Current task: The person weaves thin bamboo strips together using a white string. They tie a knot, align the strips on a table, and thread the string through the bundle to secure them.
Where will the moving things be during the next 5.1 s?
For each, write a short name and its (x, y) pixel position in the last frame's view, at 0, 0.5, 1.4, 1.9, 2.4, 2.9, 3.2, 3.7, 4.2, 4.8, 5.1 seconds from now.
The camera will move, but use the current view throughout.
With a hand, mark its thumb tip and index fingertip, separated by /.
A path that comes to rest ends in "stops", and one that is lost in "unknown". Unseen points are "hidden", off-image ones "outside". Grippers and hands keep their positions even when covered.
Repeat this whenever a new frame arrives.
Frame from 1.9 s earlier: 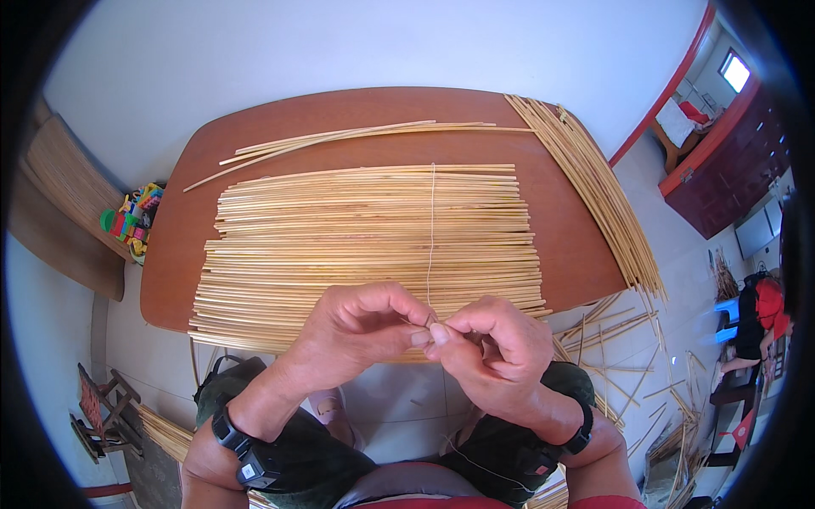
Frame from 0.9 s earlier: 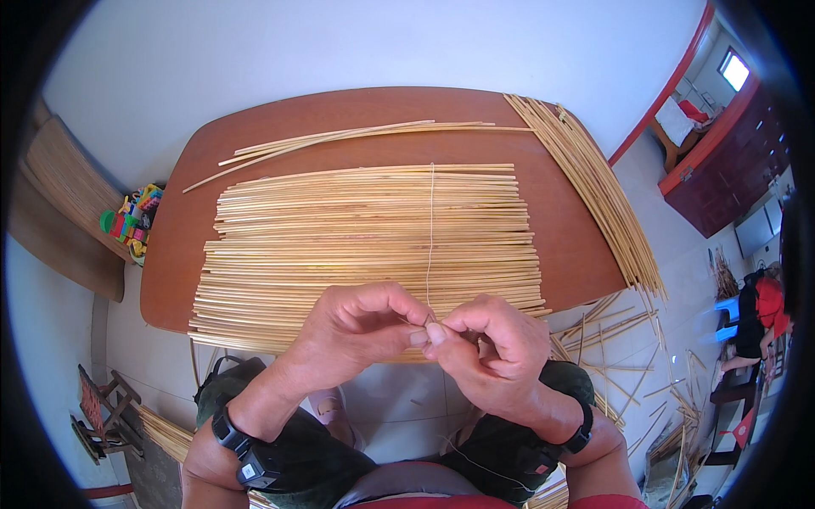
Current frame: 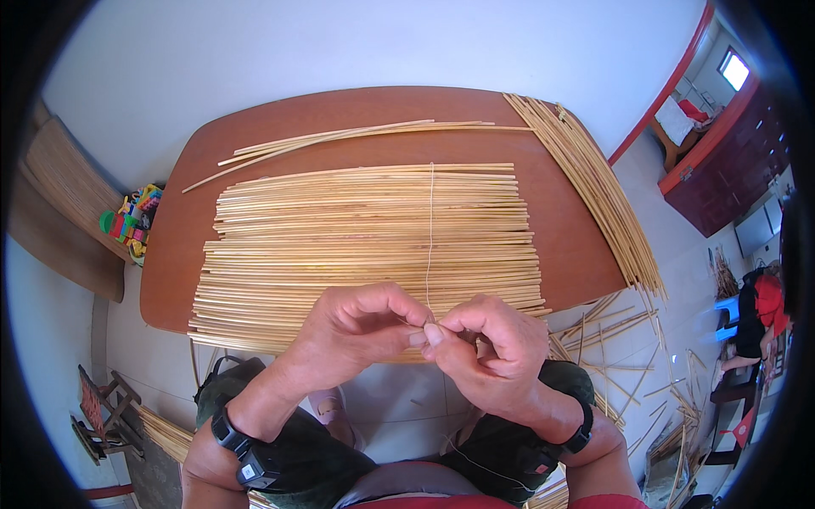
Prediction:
metal needle: (425, 319) (426, 319) (325, 230) (337, 230) (367, 262) (426, 299) (440, 301) (448, 301) stops
white string: (430, 242) (429, 241) (441, 301) (438, 297) (412, 261) (433, 235) (437, 235) stops
left hand: (421, 340)/(427, 326) (421, 336)/(426, 327) (337, 252)/(332, 242) (344, 250)/(342, 245) (375, 277)/(370, 274) (423, 318)/(427, 310) (436, 318)/(442, 310) (442, 318)/(453, 310) stops
right hand: (433, 333)/(442, 330) (430, 339)/(436, 333) (531, 497)/outside (489, 498)/(482, 506) (448, 322)/(451, 317) (439, 323)/(450, 312) (448, 325)/(461, 313) stops

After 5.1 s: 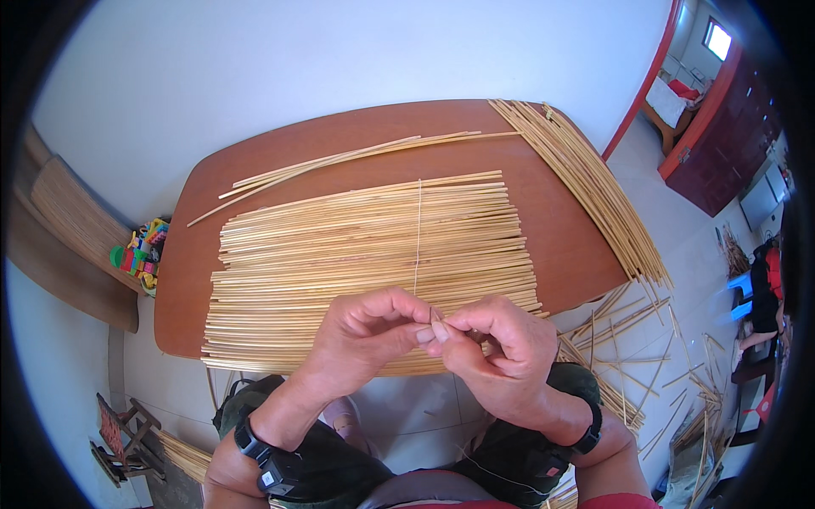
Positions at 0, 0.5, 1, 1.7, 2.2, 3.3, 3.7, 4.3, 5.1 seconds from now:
metal needle: (430, 316) (430, 317) (429, 317) (428, 318) (428, 320) (423, 319) (424, 320) (427, 338) (414, 358)
right hand: (436, 336)/(445, 326) (435, 337)/(443, 328) (436, 337)/(443, 327) (433, 338)/(439, 328) (434, 340)/(441, 331) (428, 331)/(431, 318) (430, 326)/(430, 317) (432, 311)/(431, 317) (415, 324)/(410, 331)

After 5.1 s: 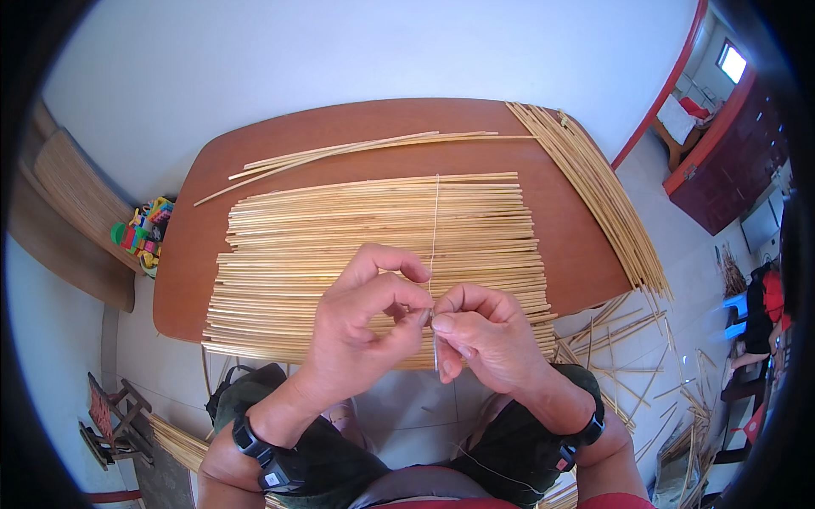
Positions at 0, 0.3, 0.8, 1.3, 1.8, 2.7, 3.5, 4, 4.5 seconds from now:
white string: (433, 248) (432, 248) (433, 248) (434, 255) (438, 254) (459, 290) hidden hidden hidden
left hand: (419, 315)/(427, 303) (419, 309)/(423, 298) (421, 308)/(425, 298) (404, 282)/(416, 268) (413, 290)/(413, 291) (421, 290)/(422, 291) (476, 305)/(473, 270) (498, 299)/(504, 267) (463, 284)/(475, 273)
right hand: (439, 316)/(432, 322) (433, 325)/(426, 323) (427, 325)/(425, 322) (437, 329)/(434, 328) (425, 348)/(427, 345) (503, 277)/(501, 273) (532, 276)/(534, 283) (521, 273)/(522, 281) (520, 242)/(513, 243)

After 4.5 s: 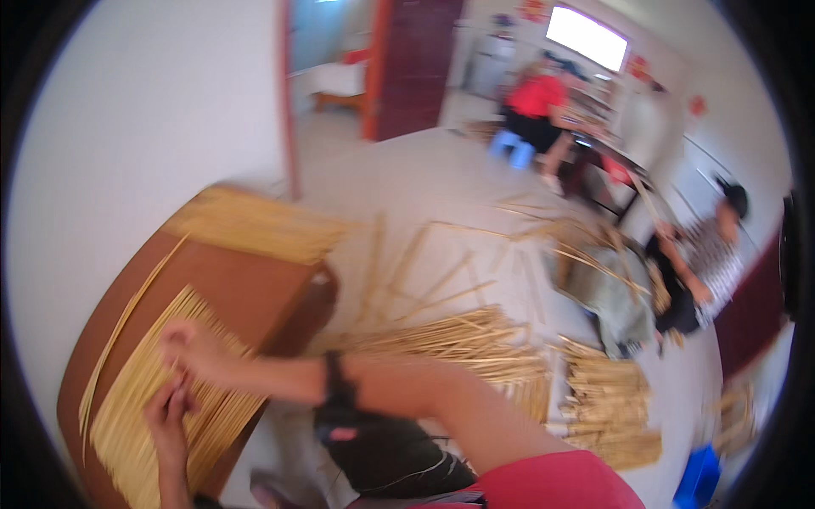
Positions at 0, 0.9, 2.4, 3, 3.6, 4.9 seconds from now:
left hand: (181, 390)/(183, 377) (159, 357)/(139, 336) (161, 359)/(145, 341) (165, 361)/(147, 341) (130, 341)/(124, 327) (115, 350)/(115, 346)
right hand: (167, 344)/(168, 346) (152, 326)/(158, 318) (147, 315)/(151, 314) (151, 321)/(154, 318) stops

